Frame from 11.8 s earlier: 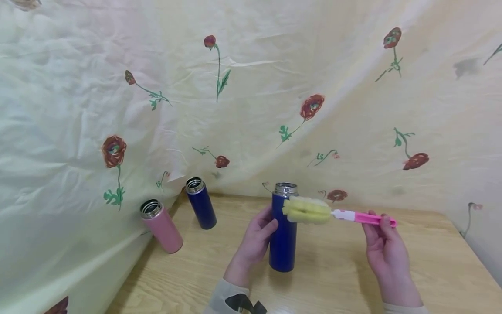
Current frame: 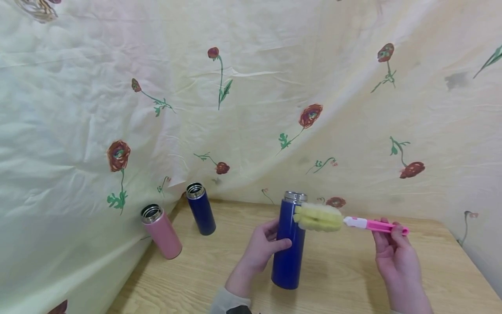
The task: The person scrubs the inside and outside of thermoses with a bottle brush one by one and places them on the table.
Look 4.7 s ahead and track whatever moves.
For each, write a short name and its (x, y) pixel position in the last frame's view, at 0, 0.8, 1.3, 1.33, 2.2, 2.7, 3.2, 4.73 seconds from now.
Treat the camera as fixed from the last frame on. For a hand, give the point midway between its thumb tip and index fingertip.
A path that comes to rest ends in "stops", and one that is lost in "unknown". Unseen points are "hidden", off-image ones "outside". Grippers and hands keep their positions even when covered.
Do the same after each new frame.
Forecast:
dark blue thermos: (290, 241) (293, 240) (284, 230) (283, 229) (290, 240) (291, 242) (292, 243) (279, 222)
bottle brush with pink handle and yellow sponge head: hidden (358, 221) (336, 244) (335, 246) (354, 225) (353, 225) hidden (335, 248)
left hand: (299, 228) (298, 223) (287, 216) (287, 216) (296, 223) (302, 229) (299, 225) (282, 206)

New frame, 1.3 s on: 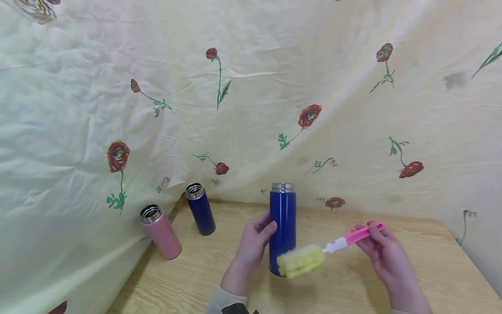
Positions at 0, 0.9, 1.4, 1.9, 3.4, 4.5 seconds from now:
dark blue thermos: (282, 229) (289, 240) (290, 242) (291, 243) (278, 222) (274, 206)
bottle brush with pink handle and yellow sponge head: (334, 246) (353, 225) (352, 225) hidden (334, 248) (324, 247)
left hand: (286, 216) (295, 223) (302, 229) (298, 225) (281, 206) (273, 194)
right hand: (375, 227) (399, 226) (403, 226) unknown

